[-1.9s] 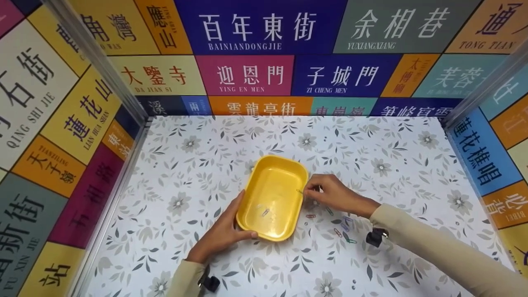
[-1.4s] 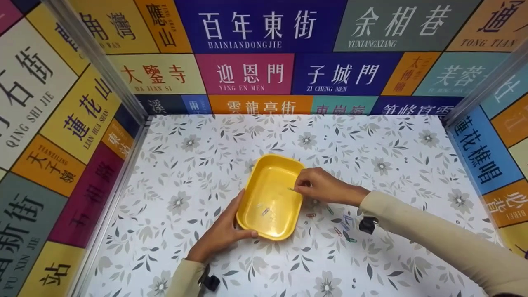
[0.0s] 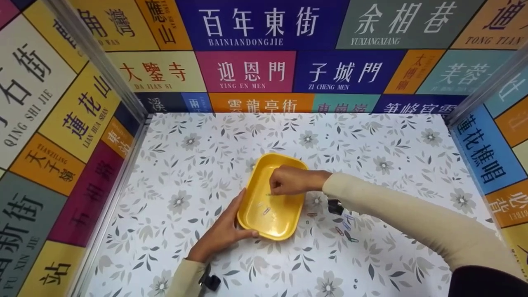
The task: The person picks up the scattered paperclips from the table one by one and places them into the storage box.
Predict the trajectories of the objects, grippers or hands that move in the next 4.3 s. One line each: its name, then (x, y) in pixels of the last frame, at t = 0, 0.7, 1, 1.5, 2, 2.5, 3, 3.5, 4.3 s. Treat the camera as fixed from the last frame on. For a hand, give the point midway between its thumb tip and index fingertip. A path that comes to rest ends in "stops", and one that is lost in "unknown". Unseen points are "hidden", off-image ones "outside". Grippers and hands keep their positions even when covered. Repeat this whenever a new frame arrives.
right hand: (279, 191) (277, 190) (275, 189) (279, 187) (289, 195) (302, 203) (315, 209) (321, 212) (319, 213)

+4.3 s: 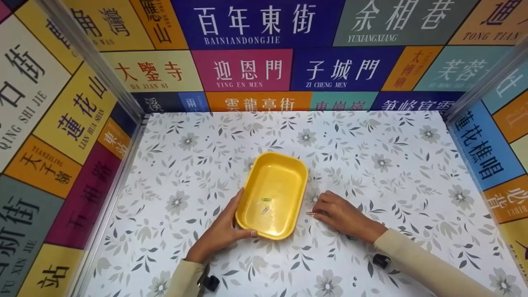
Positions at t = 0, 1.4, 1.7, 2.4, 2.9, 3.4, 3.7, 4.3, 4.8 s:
red paperclip: (310, 213) (309, 211) (309, 211) (302, 210) (296, 209) (292, 209) (289, 209) (281, 208) (276, 207)
right hand: (318, 212) (317, 211) (317, 210) (310, 210) (305, 208) (301, 207) (297, 207) (290, 207) (285, 203)

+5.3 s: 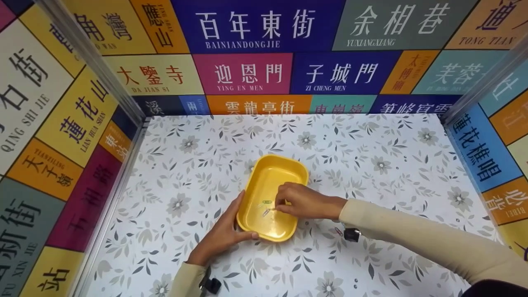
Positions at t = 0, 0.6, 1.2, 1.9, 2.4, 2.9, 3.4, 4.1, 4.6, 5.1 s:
right hand: (281, 206) (277, 206) (272, 210) (279, 204) (289, 202) (298, 202) (309, 206) (323, 208) (328, 213) (333, 218)

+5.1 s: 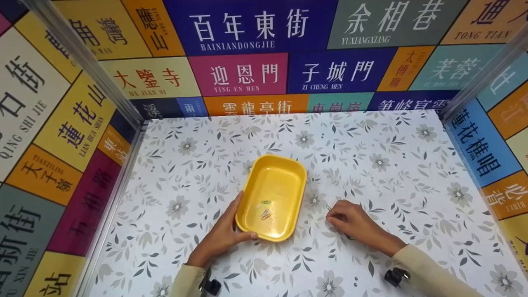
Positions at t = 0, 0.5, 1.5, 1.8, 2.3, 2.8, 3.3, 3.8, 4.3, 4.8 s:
red paperclip: hidden hidden (338, 228) (337, 229) (338, 229) (336, 231) (335, 233) (332, 226) (328, 219) (321, 215)
right hand: (332, 216) (337, 220) (343, 227) (343, 228) (345, 230) (344, 229) (343, 229) (341, 225) (337, 217) (330, 214)

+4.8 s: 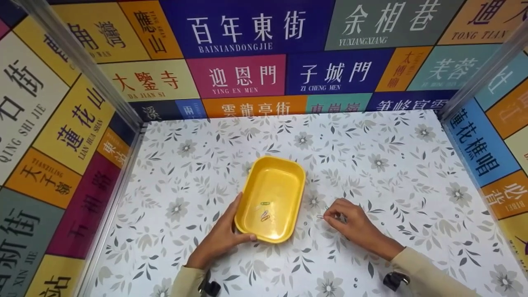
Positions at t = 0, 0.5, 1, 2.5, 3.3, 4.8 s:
red paperclip: (320, 216) (309, 214) (303, 213) (291, 206) (283, 207) (271, 215)
right hand: (329, 215) (318, 212) (313, 211) (299, 203) (291, 203) (281, 208)

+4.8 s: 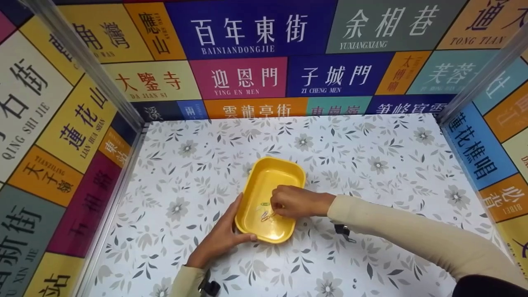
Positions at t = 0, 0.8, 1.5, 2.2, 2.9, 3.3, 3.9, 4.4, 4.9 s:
right hand: (281, 209) (281, 206) (291, 204) (301, 204) (315, 202) (325, 201) (336, 200) (341, 201) (338, 205)

